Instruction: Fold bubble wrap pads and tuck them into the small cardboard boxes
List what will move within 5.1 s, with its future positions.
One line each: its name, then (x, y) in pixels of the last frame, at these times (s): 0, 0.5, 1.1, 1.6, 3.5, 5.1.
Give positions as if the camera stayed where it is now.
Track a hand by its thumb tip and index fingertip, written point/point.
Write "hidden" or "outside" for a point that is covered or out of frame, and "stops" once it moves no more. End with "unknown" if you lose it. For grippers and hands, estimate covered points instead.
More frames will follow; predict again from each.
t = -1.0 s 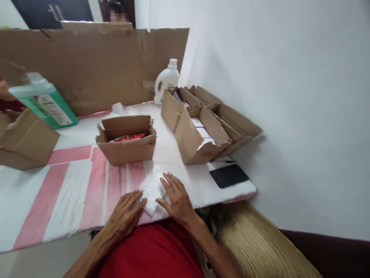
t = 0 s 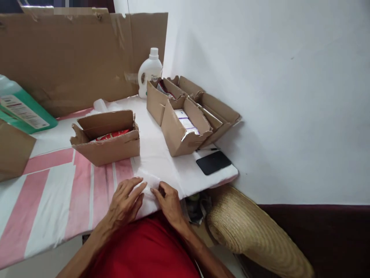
small bubble wrap pad: (148, 188) (147, 190) (144, 179) (88, 111) (129, 131) outside
cardboard box with red packets: (108, 140) (108, 140) (108, 140) (108, 140) (127, 131) outside
left hand: (140, 193)/(147, 181) (151, 203)/(149, 180) (135, 186)/(142, 173) (100, 167)/(101, 155) (109, 158)/(104, 150) unknown
right hand: (153, 187)/(157, 195) (141, 200)/(147, 176) (156, 183)/(147, 179) (111, 119)/(112, 125) (155, 141)/(152, 135) outside

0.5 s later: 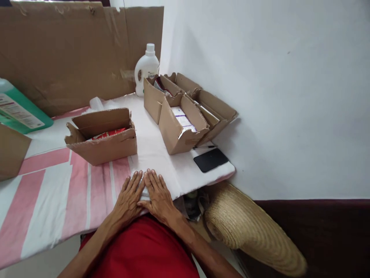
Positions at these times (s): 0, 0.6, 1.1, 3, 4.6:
small bubble wrap pad: (144, 188) (140, 178) (80, 109) (125, 129) outside
cardboard box with red packets: (103, 138) (103, 138) (103, 138) (123, 129) outside
left hand: (148, 200)/(146, 178) (132, 184)/(139, 172) (96, 166)/(96, 154) (105, 157)/(100, 148) unknown
right hand: (138, 198)/(144, 174) (153, 181)/(144, 177) (106, 116)/(107, 123) (152, 138)/(149, 133) outside

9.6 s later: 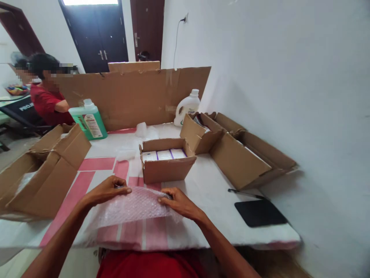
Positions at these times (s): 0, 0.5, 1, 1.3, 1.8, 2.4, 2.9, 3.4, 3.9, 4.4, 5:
bubble wrap sheet: (134, 207) (150, 187) (147, 196) (150, 199) (150, 201) (151, 209) (151, 209) (149, 213) (149, 216) (151, 209) (150, 206)
left hand: (132, 189)/(121, 196) (147, 169)/(142, 178) (136, 180)/(134, 183) (147, 193)/(149, 184) (147, 203)/(153, 204) (169, 233)/(171, 230) (145, 204)/(145, 187) (123, 203)/(115, 187) (114, 239)/(125, 222) (115, 215)/(115, 212) (118, 202)/(111, 193)
right hand: (158, 199)/(163, 206) (169, 180)/(171, 177) (170, 191)/(169, 197) (165, 192)/(165, 198) (166, 189)/(167, 196) (176, 181)/(173, 178) (140, 203)/(147, 184) (174, 201)/(182, 184) (198, 243)/(186, 221) (196, 217)/(196, 223) (190, 200)/(194, 195)

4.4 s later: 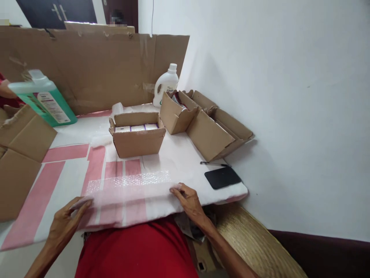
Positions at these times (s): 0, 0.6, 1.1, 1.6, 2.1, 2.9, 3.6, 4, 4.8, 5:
bubble wrap sheet: (128, 191) (128, 189) (126, 187) (128, 186) (129, 183) (141, 183) (143, 182) (146, 186) (148, 181) (151, 182)
left hand: (90, 203)/(91, 200) (93, 190)/(85, 183) (124, 203)/(117, 183) (100, 206)/(99, 189) (85, 209)/(99, 198) (126, 185)/(123, 169) (134, 185)/(129, 174) (145, 211)/(150, 195) (133, 198)/(142, 196) (140, 192)/(148, 188)
right hand: (172, 189)/(172, 194) (166, 176)/(170, 171) (127, 205)/(134, 179) (153, 191)/(161, 170) (126, 205)/(129, 191) (148, 180)/(149, 192) (154, 175)/(155, 173) (136, 195)/(140, 176) (144, 212)/(146, 192) (152, 199)/(151, 199)

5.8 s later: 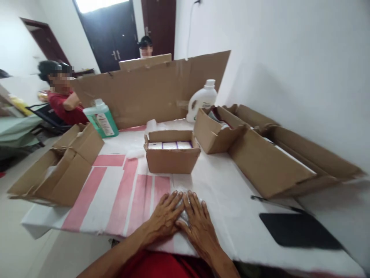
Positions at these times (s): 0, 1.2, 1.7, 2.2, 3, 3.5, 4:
cardboard box with white and purple packs: (172, 152) (172, 152) (172, 152) (172, 152) (169, 149) (159, 153) (155, 155)
bubble wrap sheet: (183, 210) (184, 205) (162, 119) (168, 137) (168, 142) (157, 147) (151, 148)
left hand: (182, 224)/(186, 202) (178, 210)/(177, 203) (158, 122)/(157, 117) (167, 142)/(172, 140) (149, 157)/(146, 152) (146, 169)/(134, 159) (141, 179)/(126, 164)
right hand: (177, 216)/(184, 194) (188, 204)/(189, 203) (167, 126)/(172, 133) (173, 140)/(179, 142) (204, 156)/(197, 153) (197, 162)/(195, 154) (183, 154)/(179, 147)

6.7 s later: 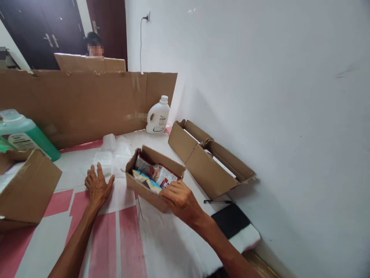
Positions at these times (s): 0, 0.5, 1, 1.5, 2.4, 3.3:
cardboard box with assorted snack packets: (154, 178) (153, 186) (143, 178) (139, 177) (135, 181) (135, 195)
bubble wrap sheet: (104, 164) (104, 164) (102, 163) (81, 156) outside hidden
left hand: (112, 174)/(98, 164) (120, 191)/(125, 187) (107, 176)/(102, 167) (76, 162)/(79, 163) (18, 259)/(33, 240) outside
right hand: (161, 194)/(161, 199) (161, 211)/(169, 195) (155, 197)/(159, 187) (150, 195)/(155, 188) (148, 198)/(151, 189) outside

